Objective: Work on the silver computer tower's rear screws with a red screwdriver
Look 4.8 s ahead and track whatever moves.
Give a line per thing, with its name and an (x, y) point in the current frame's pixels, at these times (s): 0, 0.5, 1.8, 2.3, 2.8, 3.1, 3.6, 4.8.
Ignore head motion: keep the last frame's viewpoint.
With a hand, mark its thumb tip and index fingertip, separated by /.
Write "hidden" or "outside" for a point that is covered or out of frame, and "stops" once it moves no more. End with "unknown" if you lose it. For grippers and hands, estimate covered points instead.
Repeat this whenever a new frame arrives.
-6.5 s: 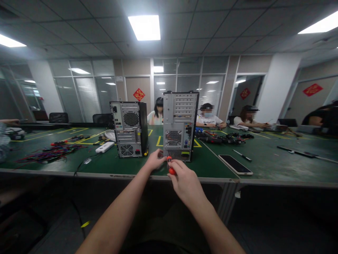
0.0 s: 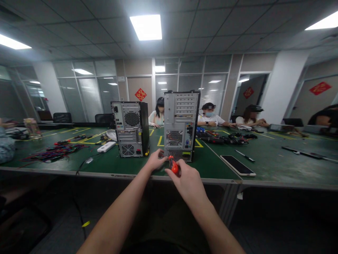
right hand: (170, 169)/(173, 167) (170, 170)/(174, 167) (175, 173)/(168, 162) (175, 172)/(169, 163) (175, 170)/(169, 162) (170, 168)/(173, 164) (173, 173)/(168, 163) (175, 170)/(172, 162)

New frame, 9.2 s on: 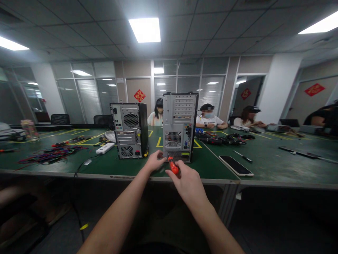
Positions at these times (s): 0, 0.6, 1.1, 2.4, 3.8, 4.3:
right hand: (170, 171)/(172, 166) (170, 168)/(173, 161) (173, 173)/(168, 163) (172, 172)/(170, 163) (173, 175)/(166, 169) (171, 174)/(168, 166)

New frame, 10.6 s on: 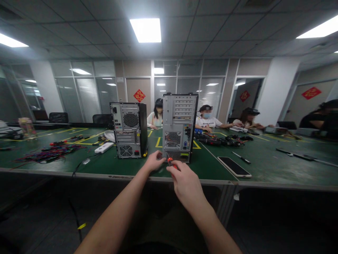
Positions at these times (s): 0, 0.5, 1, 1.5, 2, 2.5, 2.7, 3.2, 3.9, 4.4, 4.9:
right hand: (173, 173)/(167, 169) (173, 172)/(168, 168) (170, 172)/(170, 167) (170, 171)/(171, 166) (171, 170)/(169, 165) (174, 175)/(165, 168) (170, 171)/(169, 162) (170, 173)/(168, 166) (170, 171)/(172, 167) (170, 171)/(171, 165) (170, 171)/(169, 164)

